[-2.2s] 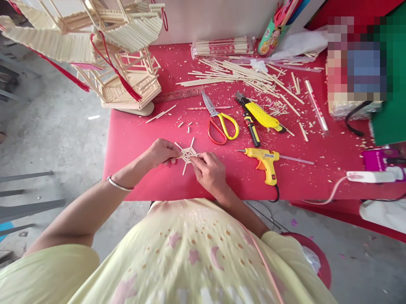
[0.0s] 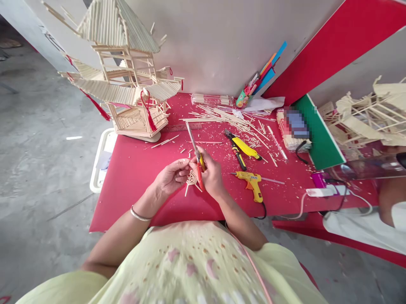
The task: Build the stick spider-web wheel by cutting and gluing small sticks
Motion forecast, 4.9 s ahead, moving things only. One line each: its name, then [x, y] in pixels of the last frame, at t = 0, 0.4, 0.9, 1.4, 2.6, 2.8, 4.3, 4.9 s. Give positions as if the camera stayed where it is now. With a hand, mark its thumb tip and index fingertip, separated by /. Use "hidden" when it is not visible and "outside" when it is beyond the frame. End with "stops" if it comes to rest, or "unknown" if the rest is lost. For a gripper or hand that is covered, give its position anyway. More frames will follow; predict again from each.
scissors with red and yellow handles: [198, 158] [206, 159] [193, 167] [194, 166] [212, 144] stops
short wooden stick piece: [191, 161] [192, 163] [186, 166] [189, 164] [185, 168] [187, 169] [194, 166] hidden
left hand: [189, 164]/[187, 165] [191, 165]/[189, 164] [189, 161]/[184, 161] [191, 158]/[186, 159] [184, 166]/[181, 165] [186, 168]/[183, 168] [194, 166]/[191, 166] [187, 175]/[182, 177]
right hand: [192, 163]/[193, 146] [195, 165]/[198, 151] [188, 178]/[195, 158] [190, 174]/[196, 158] [187, 168]/[183, 166] [190, 171]/[185, 169] [198, 168]/[195, 165] [196, 172]/[191, 169]

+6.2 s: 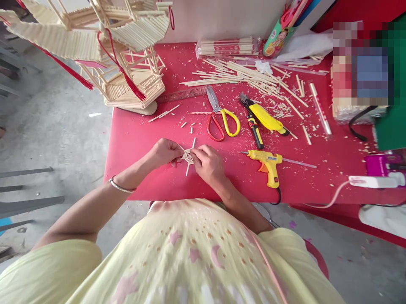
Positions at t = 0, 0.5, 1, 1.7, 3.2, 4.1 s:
yellow hot glue gun: [267, 161] [267, 161] [269, 163] [209, 145] [181, 130] [184, 129]
left hand: [184, 154]/[182, 159] [183, 154]/[183, 158] [184, 154]/[180, 157] [175, 151]/[174, 156] [169, 154]/[170, 158] [170, 150]/[173, 153]
right hand: [193, 155]/[189, 152] [193, 155]/[189, 152] [263, 171]/[274, 159] [201, 159]/[215, 148] [168, 147]/[178, 141] [178, 149]/[185, 142]

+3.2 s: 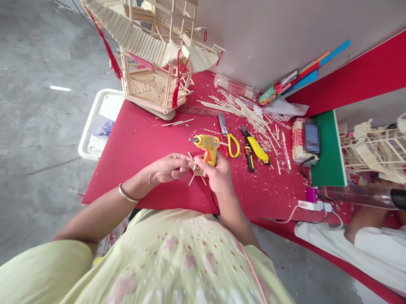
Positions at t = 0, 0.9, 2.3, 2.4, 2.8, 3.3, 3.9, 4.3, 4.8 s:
yellow hot glue gun: [208, 145] [209, 145] [205, 147] [205, 146] [204, 146] [223, 155] stops
short wooden stick piece: [193, 162] [196, 160] [193, 163] [193, 163] [192, 160] [187, 151] stops
left hand: [195, 165]/[189, 168] [195, 161]/[191, 164] [197, 166]/[191, 170] [197, 166]/[191, 169] [197, 165]/[192, 168] [189, 152]/[183, 156] [186, 150]/[182, 152] [186, 151]/[180, 153] [188, 152]/[180, 157]
right hand: [197, 158]/[200, 154] [203, 162]/[205, 156] [196, 160]/[199, 157] [196, 160]/[199, 156] [196, 159]/[198, 156] [212, 168]/[221, 162] [216, 165]/[223, 160] stops

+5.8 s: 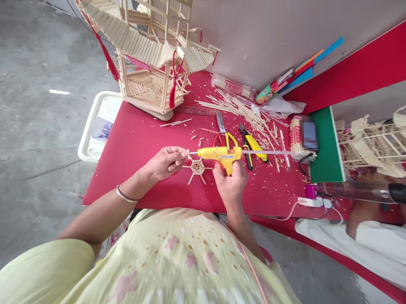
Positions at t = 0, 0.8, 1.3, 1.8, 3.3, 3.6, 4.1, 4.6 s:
yellow hot glue gun: [222, 155] [249, 178] stops
short wooden stick piece: [188, 152] [190, 163] [192, 163] stops
left hand: [188, 155]/[183, 159] [192, 164]/[188, 165] [194, 165]/[189, 166] stops
right hand: [219, 164]/[224, 160] [248, 181]/[257, 178] [205, 181]/[201, 174] [205, 181]/[201, 174] [205, 181]/[201, 174] [205, 181]/[201, 174] [205, 181]/[202, 170] [204, 181]/[200, 170]

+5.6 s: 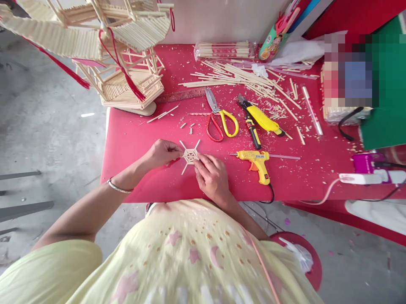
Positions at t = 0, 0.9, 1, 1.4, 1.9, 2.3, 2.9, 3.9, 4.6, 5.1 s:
short wooden stick piece: [183, 126] [183, 126] [183, 126] [183, 126] [183, 126] [183, 126] [182, 127] [180, 157] [181, 157] [177, 133]
left hand: [184, 154]/[183, 156] [174, 157]/[174, 154] [173, 154]/[175, 152] [177, 145]/[178, 143] [174, 144]/[177, 144] [173, 137]/[173, 138] [181, 127]/[181, 129] [183, 155]/[176, 161] [185, 156]/[180, 160] [177, 129]/[175, 134]
right hand: [198, 171]/[192, 160] [197, 178]/[196, 173] [192, 181]/[190, 175] [191, 184]/[186, 178] [192, 180]/[188, 175] stops

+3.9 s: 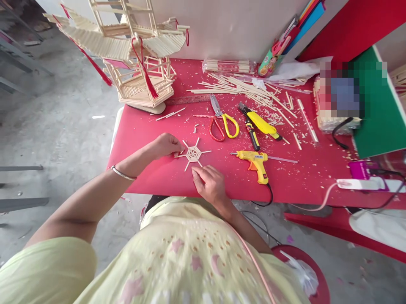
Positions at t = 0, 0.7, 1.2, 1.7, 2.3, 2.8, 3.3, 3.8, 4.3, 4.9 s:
scissors with red and yellow handles: [221, 119] [221, 119] [221, 119] [221, 119] [220, 118] [214, 112] [199, 118] [203, 121] [207, 126] [213, 152]
short wooden stick piece: [183, 151] [185, 152] [182, 130] [186, 126] stops
thin wooden stick: [176, 112] [176, 112] [176, 112] [179, 110] [178, 125] [171, 106] [180, 101] [185, 103] [184, 108] [181, 133]
left hand: [187, 150]/[180, 155] [188, 151]/[183, 154] [183, 127]/[181, 132] [173, 115]/[173, 116] [178, 134]/[176, 131] [173, 110]/[176, 107] [183, 105]/[185, 101] [186, 106]/[187, 101] [184, 108]/[186, 113] [179, 137]/[179, 139]
right hand: [195, 173]/[191, 169] [194, 172]/[191, 169] [195, 172]/[191, 170] [195, 172]/[192, 169] [221, 131]/[224, 114] [204, 123]/[214, 105] [189, 126]/[197, 113] [191, 123]/[199, 123] [196, 131]/[204, 122] [201, 153]/[210, 146]

